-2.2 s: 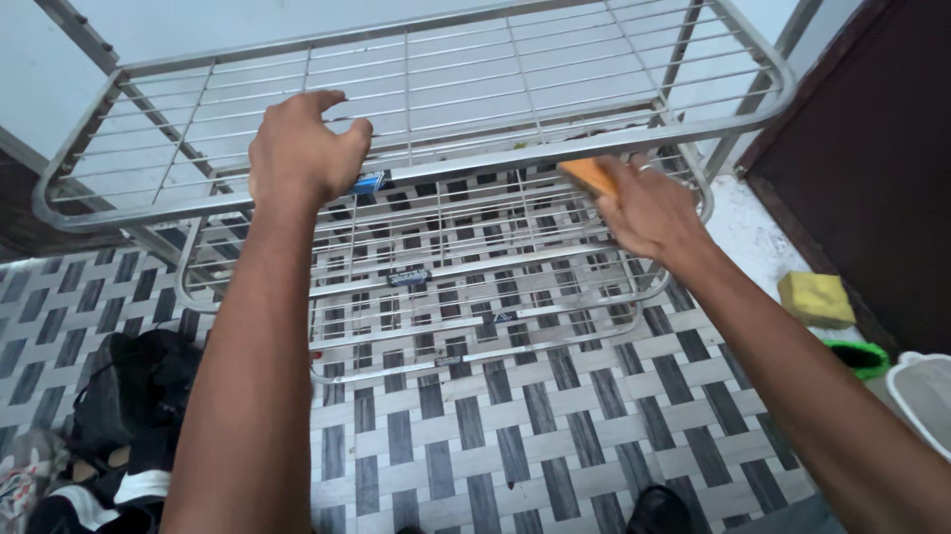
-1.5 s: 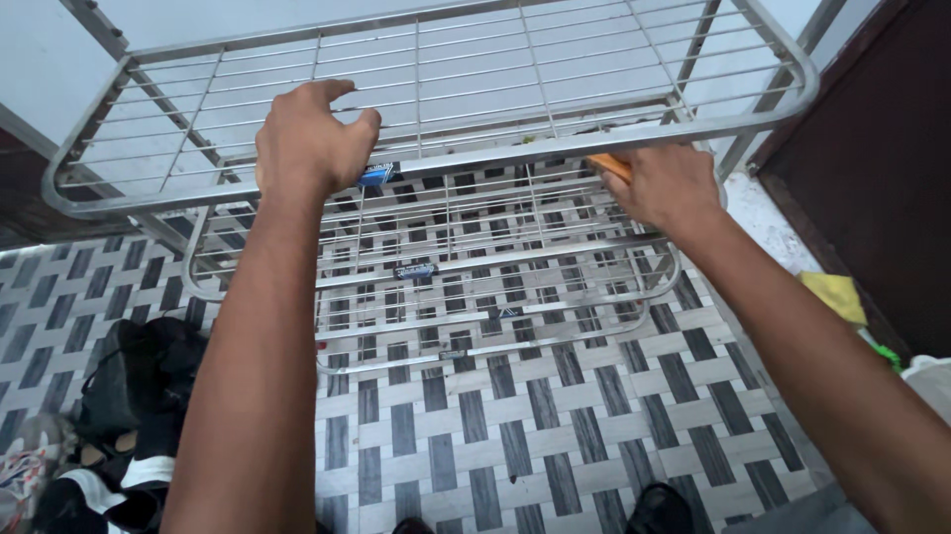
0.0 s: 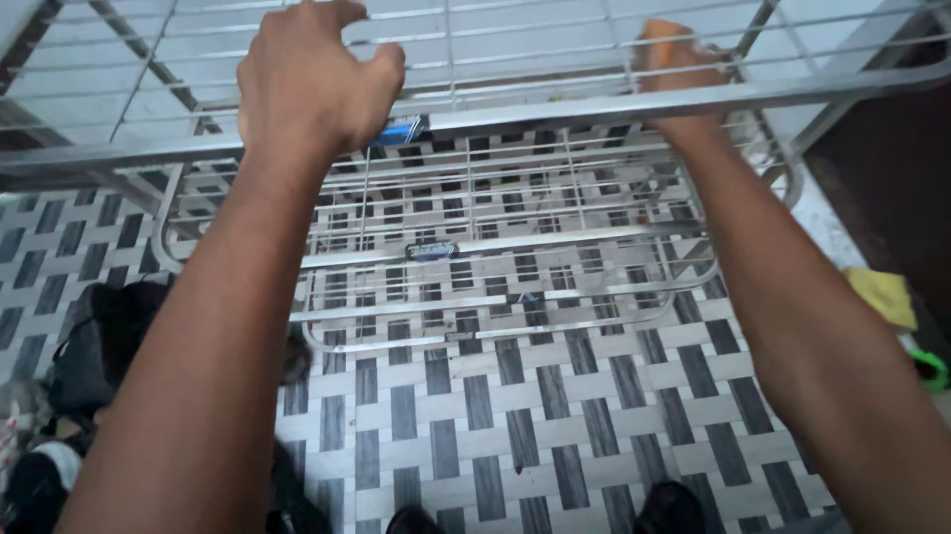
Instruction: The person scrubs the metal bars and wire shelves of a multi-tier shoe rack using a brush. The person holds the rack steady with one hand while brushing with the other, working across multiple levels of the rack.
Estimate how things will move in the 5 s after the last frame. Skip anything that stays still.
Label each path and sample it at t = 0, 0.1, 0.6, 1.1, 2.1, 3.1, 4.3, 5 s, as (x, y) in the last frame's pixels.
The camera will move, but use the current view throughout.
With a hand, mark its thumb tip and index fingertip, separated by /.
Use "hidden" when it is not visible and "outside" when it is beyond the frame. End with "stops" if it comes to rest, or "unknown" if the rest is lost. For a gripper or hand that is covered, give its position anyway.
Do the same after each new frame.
orange scrub brush: (669, 52) (614, 59) (416, 81) (581, 65) (650, 110) (555, 140) (567, 107) (608, 8)
left hand: (386, 59)/(352, 16) (387, 55)/(362, 12) (382, 51)/(337, 42) (389, 41)/(340, 35) (380, 53)/(351, 8) (377, 49)/(350, 7) (378, 54)/(348, 6) (373, 52)/(342, 5)
right hand: (645, 66)/(653, 44) (601, 84)/(611, 45) (451, 128)/(412, 76) (608, 116)/(572, 70) (639, 118)/(634, 91) (549, 154)/(544, 121) (588, 124)/(586, 116) (626, 43)/(615, 1)

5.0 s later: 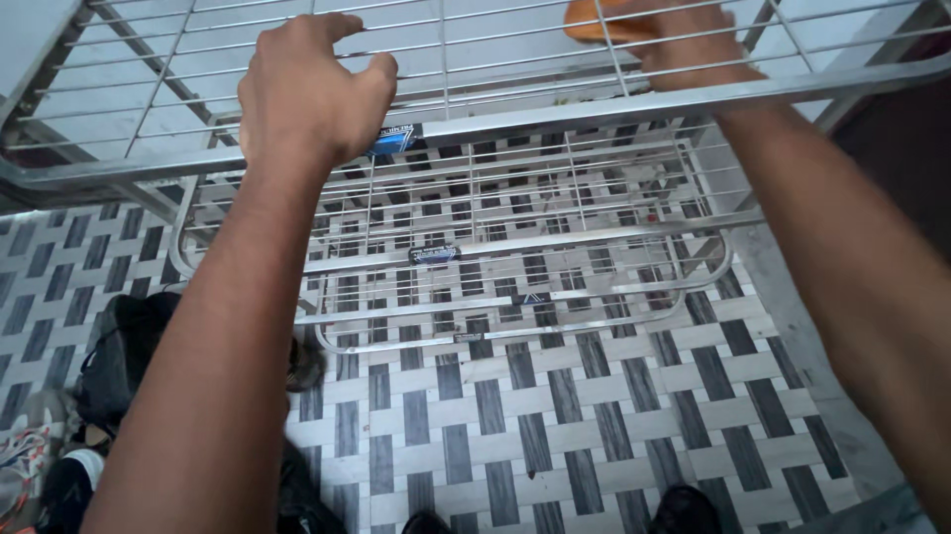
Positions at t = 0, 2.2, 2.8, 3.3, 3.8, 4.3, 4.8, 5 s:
orange scrub brush: (609, 21) hidden (758, 36) (741, 91) (762, 61) (663, 86) (693, 135) (582, 162)
left hand: (379, 73)/(349, 29) (391, 77)/(370, 35) (377, 81)/(353, 38) (375, 79)/(350, 37) (376, 74)/(351, 36) (384, 74)/(358, 38) stops

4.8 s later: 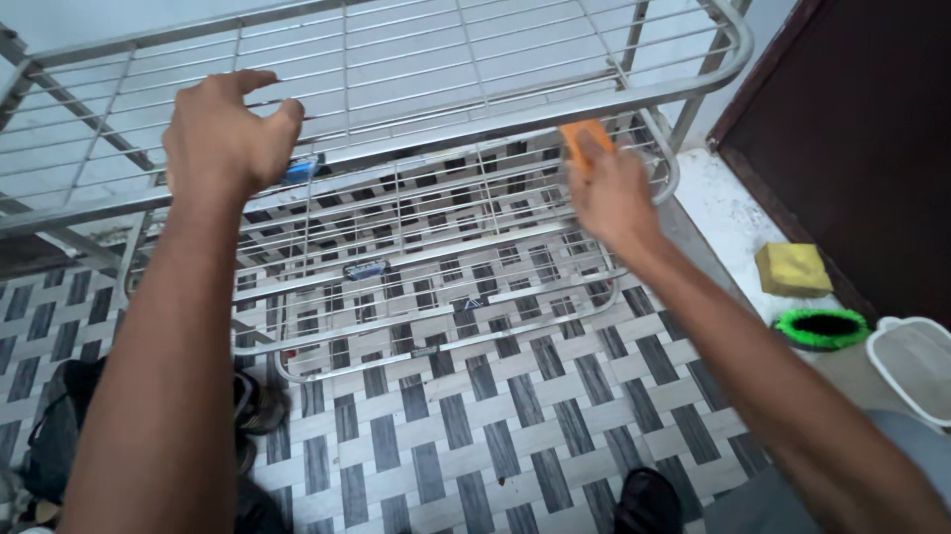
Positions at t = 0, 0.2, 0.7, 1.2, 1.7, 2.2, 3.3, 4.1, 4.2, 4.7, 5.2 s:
orange scrub brush: (588, 147) (495, 178) (596, 125) (487, 197) (577, 137) (667, 143) (502, 210) (436, 231) (411, 242) (420, 226) (462, 213)
left hand: (292, 111)/(266, 80) (292, 109)/(268, 79) (295, 114)/(270, 82) (295, 114)/(270, 81) (294, 117)/(270, 83) (292, 119)/(268, 85) (304, 115)/(282, 78) (307, 110)/(283, 75) (306, 109)/(282, 74) (311, 80)/(293, 95) (362, 183)/(281, 138)
right hand: (573, 153)/(587, 123) (510, 192)/(512, 189) (594, 136)/(607, 118) (513, 193)/(514, 177) (587, 143)/(587, 129) (653, 161)/(666, 125) (517, 232)/(516, 197) (451, 248)/(455, 223) (420, 269)/(423, 235) (420, 253)/(417, 215) (475, 244)/(470, 206)

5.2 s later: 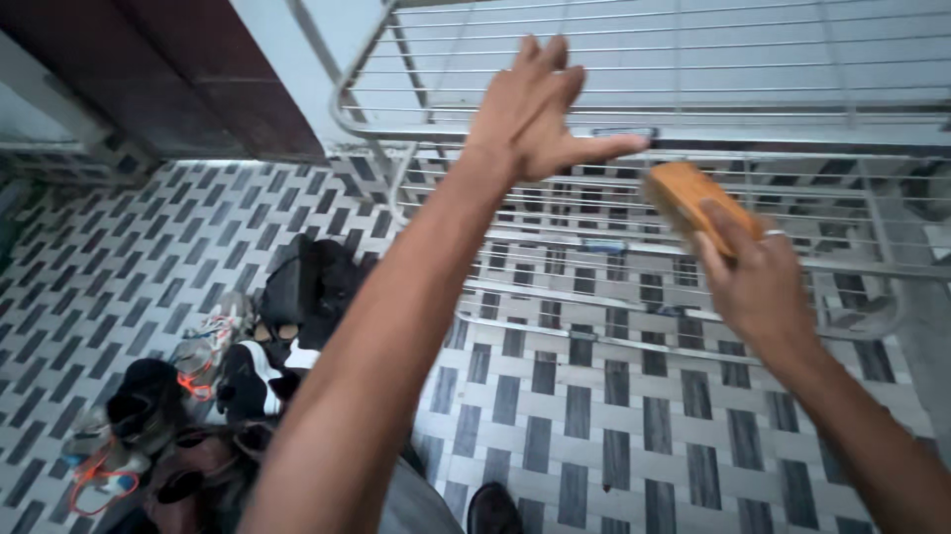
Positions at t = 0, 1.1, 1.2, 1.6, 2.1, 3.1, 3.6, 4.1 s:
orange scrub brush: (700, 209) (524, 172) (514, 174) (607, 174) (547, 220) (568, 230) (678, 157) (589, 164)
left hand: (639, 154)/(559, 102) (498, 92)/(512, 62) (495, 90)/(512, 62) (495, 92)/(514, 60) (492, 96)/(510, 66) (495, 93)/(512, 64) (488, 92)/(497, 56) (481, 89)/(486, 60)
right hand: (705, 244)/(711, 204) (521, 206)/(531, 179) (511, 207)/(515, 171) (597, 210)/(616, 175) (544, 255)/(545, 199) (565, 257)/(567, 208) (685, 189)/(701, 146) (603, 192)/(617, 212)

